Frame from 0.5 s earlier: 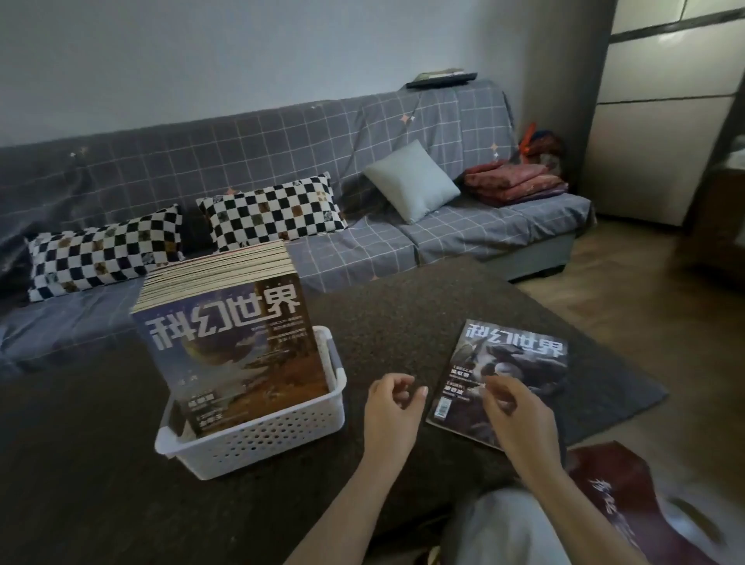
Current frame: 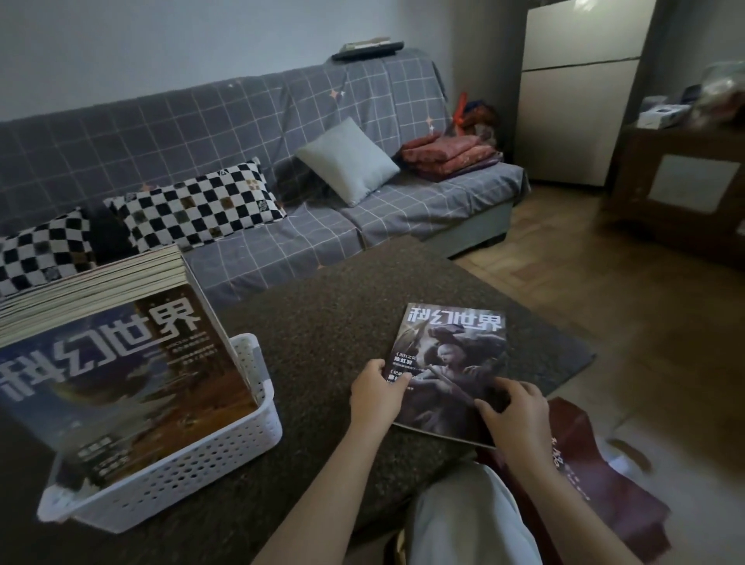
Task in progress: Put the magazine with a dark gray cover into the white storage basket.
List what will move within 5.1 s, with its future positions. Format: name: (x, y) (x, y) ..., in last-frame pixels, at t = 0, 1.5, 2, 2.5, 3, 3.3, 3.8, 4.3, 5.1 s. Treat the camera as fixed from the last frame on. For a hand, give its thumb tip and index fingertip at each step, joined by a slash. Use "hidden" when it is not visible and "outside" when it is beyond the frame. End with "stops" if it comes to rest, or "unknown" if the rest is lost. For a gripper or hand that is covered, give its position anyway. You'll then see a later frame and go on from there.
dark gray cover magazine: (449, 370) (118, 341) (123, 360) (149, 399) (162, 394) (163, 393) (162, 391) (175, 384) (220, 356)
white storage basket with magazines: (163, 448) (163, 448) (163, 448) (163, 448) (163, 448) (163, 448) (163, 448) (163, 448) (212, 418)
left hand: (406, 371)/(380, 359) (55, 425)/(18, 408) (73, 438)/(58, 448) (75, 449)/(53, 455) (83, 440)/(37, 417) (82, 425)/(66, 404) (85, 421)/(82, 396) (92, 448)/(36, 439) (158, 422)/(152, 416)
right hand: (477, 403)/(494, 383) (215, 360)/(223, 328) (207, 372)/(207, 351) (220, 383)/(220, 366) (194, 379)/(214, 335) (184, 374)/(203, 338) (181, 372)/(202, 337) (230, 391)/(266, 341) (267, 366)/(285, 345)

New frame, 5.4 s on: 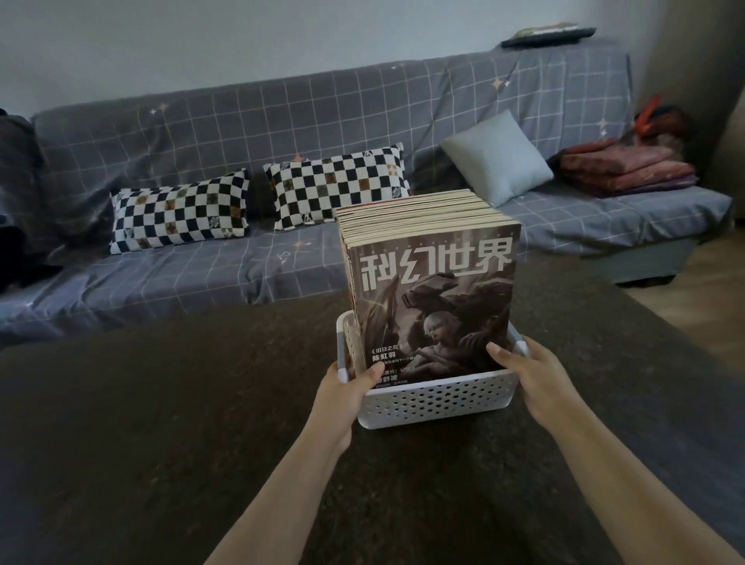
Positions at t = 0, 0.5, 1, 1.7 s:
dark gray cover magazine: (435, 322) (528, 267) (568, 240) (573, 234)
white storage basket with magazines: (432, 380) (521, 317) (559, 284) (563, 280)
left hand: (383, 364)/(367, 357) (488, 298)/(459, 300) (531, 267)/(503, 273) (539, 261)/(505, 271)
right hand: (486, 344)/(488, 330) (572, 284)/(572, 280) (606, 254)/(602, 254) (607, 248)/(617, 262)

